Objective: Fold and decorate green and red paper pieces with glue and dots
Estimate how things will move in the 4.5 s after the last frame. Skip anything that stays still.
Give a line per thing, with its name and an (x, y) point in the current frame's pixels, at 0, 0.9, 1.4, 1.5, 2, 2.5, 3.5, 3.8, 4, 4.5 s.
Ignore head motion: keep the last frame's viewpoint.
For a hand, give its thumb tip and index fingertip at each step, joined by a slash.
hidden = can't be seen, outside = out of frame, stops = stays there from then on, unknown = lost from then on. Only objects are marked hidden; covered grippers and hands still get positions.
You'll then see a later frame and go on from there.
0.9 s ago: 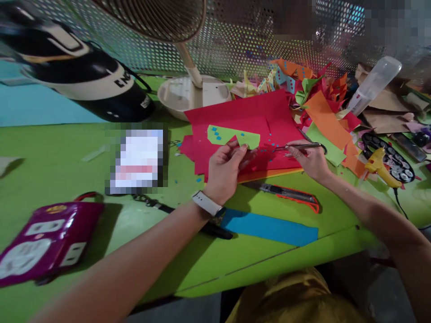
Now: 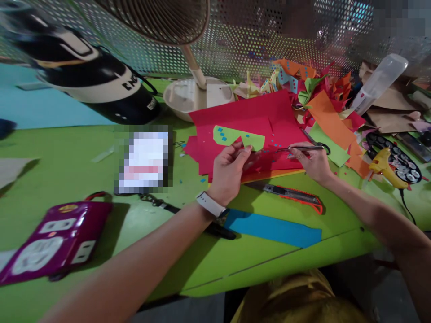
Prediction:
green paper cutout with blue dots: (238, 135) (258, 147) (263, 149) (263, 149) (263, 148) (264, 148) (265, 149) (266, 149) (268, 151) (268, 155)
metal tweezers: (300, 149) (314, 150) (310, 157) (310, 157) (312, 159) (314, 158) (313, 158) (318, 157) (314, 155) (307, 158)
left hand: (253, 147)/(244, 146) (272, 160)/(265, 156) (274, 163)/(268, 158) (274, 163)/(267, 158) (274, 164)/(268, 159) (275, 164)/(268, 159) (275, 164)/(268, 160) (275, 165)/(268, 160) (277, 167)/(272, 162) (282, 172)/(272, 170)
right hand: (290, 150)/(288, 150) (301, 152)/(296, 149) (296, 158)/(291, 155) (296, 159)/(292, 155) (297, 159)/(292, 157) (299, 159)/(294, 155) (299, 159)/(294, 156) (304, 158)/(299, 151) (303, 154)/(294, 145) (288, 164)/(287, 153)

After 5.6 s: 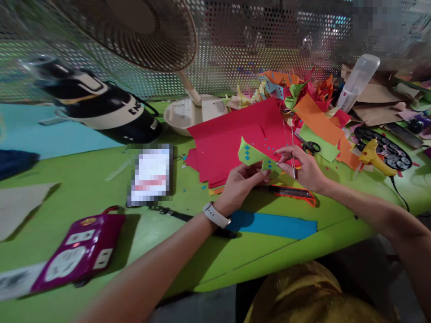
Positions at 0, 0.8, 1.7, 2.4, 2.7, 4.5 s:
green paper cutout with blue dots: (260, 157) (264, 160) (261, 158) (239, 148) (237, 146) (242, 146)
left hand: (271, 170)/(264, 168) (275, 174)/(270, 175) (272, 171)/(267, 172) (256, 157)/(251, 155) (254, 156)/(249, 155) (257, 158)/(255, 159)
right hand: (278, 165)/(275, 156) (277, 165)/(275, 152) (284, 154)/(279, 141) unknown

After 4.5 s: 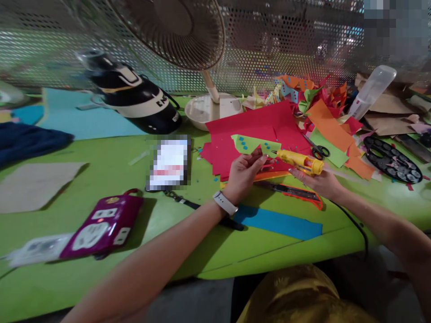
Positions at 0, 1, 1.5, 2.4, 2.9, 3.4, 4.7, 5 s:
green paper cutout with blue dots: (257, 144) (259, 146) (259, 146) (258, 147) (258, 146) (255, 148) (243, 141) (243, 141)
metal tweezers: (303, 163) (303, 163) (303, 163) (303, 163) (303, 163) (303, 163) (303, 163) (318, 156)
yellow hot glue gun: hidden (302, 162) (301, 163) (301, 164) (301, 164) hidden (376, 167) (376, 167)
left hand: (270, 157)/(267, 159) (272, 159)/(268, 160) (272, 159)/(269, 161) (274, 159)/(271, 161) (275, 159)/(271, 162) (274, 162)/(271, 161) (256, 150)/(250, 149) (255, 149)/(250, 149)

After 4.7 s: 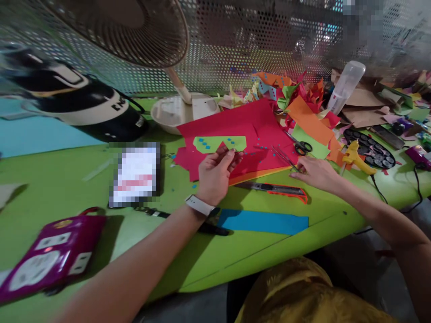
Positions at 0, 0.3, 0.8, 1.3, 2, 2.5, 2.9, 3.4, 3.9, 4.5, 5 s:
metal tweezers: (286, 158) (300, 151) (283, 149) (279, 133) (266, 137) (264, 139) (264, 140) (264, 140) (268, 137) (268, 134) (269, 133)
right hand: (295, 171)/(301, 170) (307, 147)/(308, 146) (278, 135)/(287, 142) (261, 132)/(268, 143) (252, 140)/(258, 141) (249, 144)/(254, 144) (251, 143)/(254, 145) (251, 143)/(255, 145) (255, 138)/(260, 140) (250, 138)/(254, 139) (250, 136)/(255, 137)

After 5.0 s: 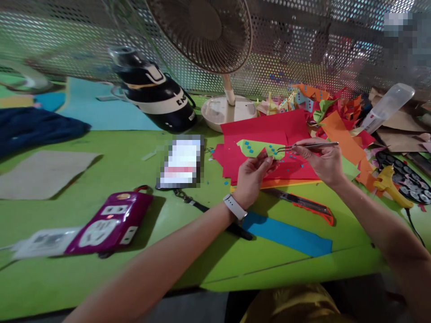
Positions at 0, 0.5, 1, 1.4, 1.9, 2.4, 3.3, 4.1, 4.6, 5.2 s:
green paper cutout with blue dots: (261, 148) (263, 148) (263, 148) (264, 149) (270, 151) (271, 149) (286, 155) (282, 160) (291, 140) hidden
metal tweezers: (308, 147) (308, 146) (307, 147) (314, 143) (338, 153) (332, 166) hidden hidden (330, 178) (330, 178)
left hand: (275, 159)/(271, 157) (275, 160)/(272, 157) (275, 160)/(271, 157) (277, 160)/(273, 159) (280, 163)/(273, 160) (282, 165)/(274, 159) (290, 173)/(286, 163) (293, 176)/(284, 173) (289, 172)/(285, 167) (287, 171)/(284, 168)
right hand: (293, 148)/(294, 149) (294, 148)/(294, 150) (294, 149)/(294, 150) (301, 143)/(301, 143) (326, 153)/(321, 146) (339, 169)/(326, 164) (290, 160)/(296, 165) (302, 150)/(299, 158) (304, 153)/(307, 157) (319, 130)/(316, 128)

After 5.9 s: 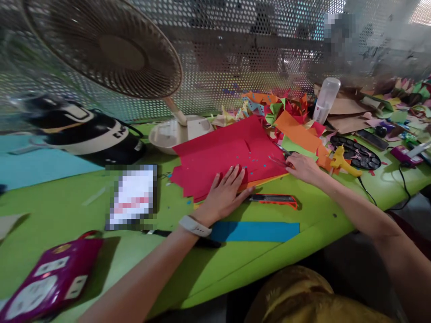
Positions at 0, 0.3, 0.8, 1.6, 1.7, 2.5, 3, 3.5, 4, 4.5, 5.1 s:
metal tweezers: (281, 163) (284, 158) (294, 162) stops
orange utility knife: (273, 198) (273, 198) (273, 198) (273, 198) (273, 198) (273, 198) (266, 195) (298, 147) (302, 150) stops
square red paper sheet: (212, 155) (212, 155) (212, 155) (216, 159) (211, 157) (184, 126) (191, 124) (229, 177) (247, 222) (250, 204) (260, 198)
left hand: (251, 188)/(245, 170) (253, 189)/(246, 170) (246, 179)/(242, 163) (219, 160)/(209, 153) (209, 146)/(203, 141) (184, 113)/(165, 112) (182, 127)/(172, 126) (225, 165)/(220, 169) (255, 202)/(248, 205) (250, 187)/(254, 181) (266, 223)/(268, 196)
right hand: (286, 168)/(286, 166) (290, 163)/(291, 164) (292, 159)/(294, 160) (274, 180)/(269, 168) (274, 181)/(269, 169) (272, 193)/(272, 184) (276, 194)/(273, 187) (304, 147)/(304, 142) (285, 207)/(281, 215) (279, 195)/(276, 193) (276, 213)/(268, 196)

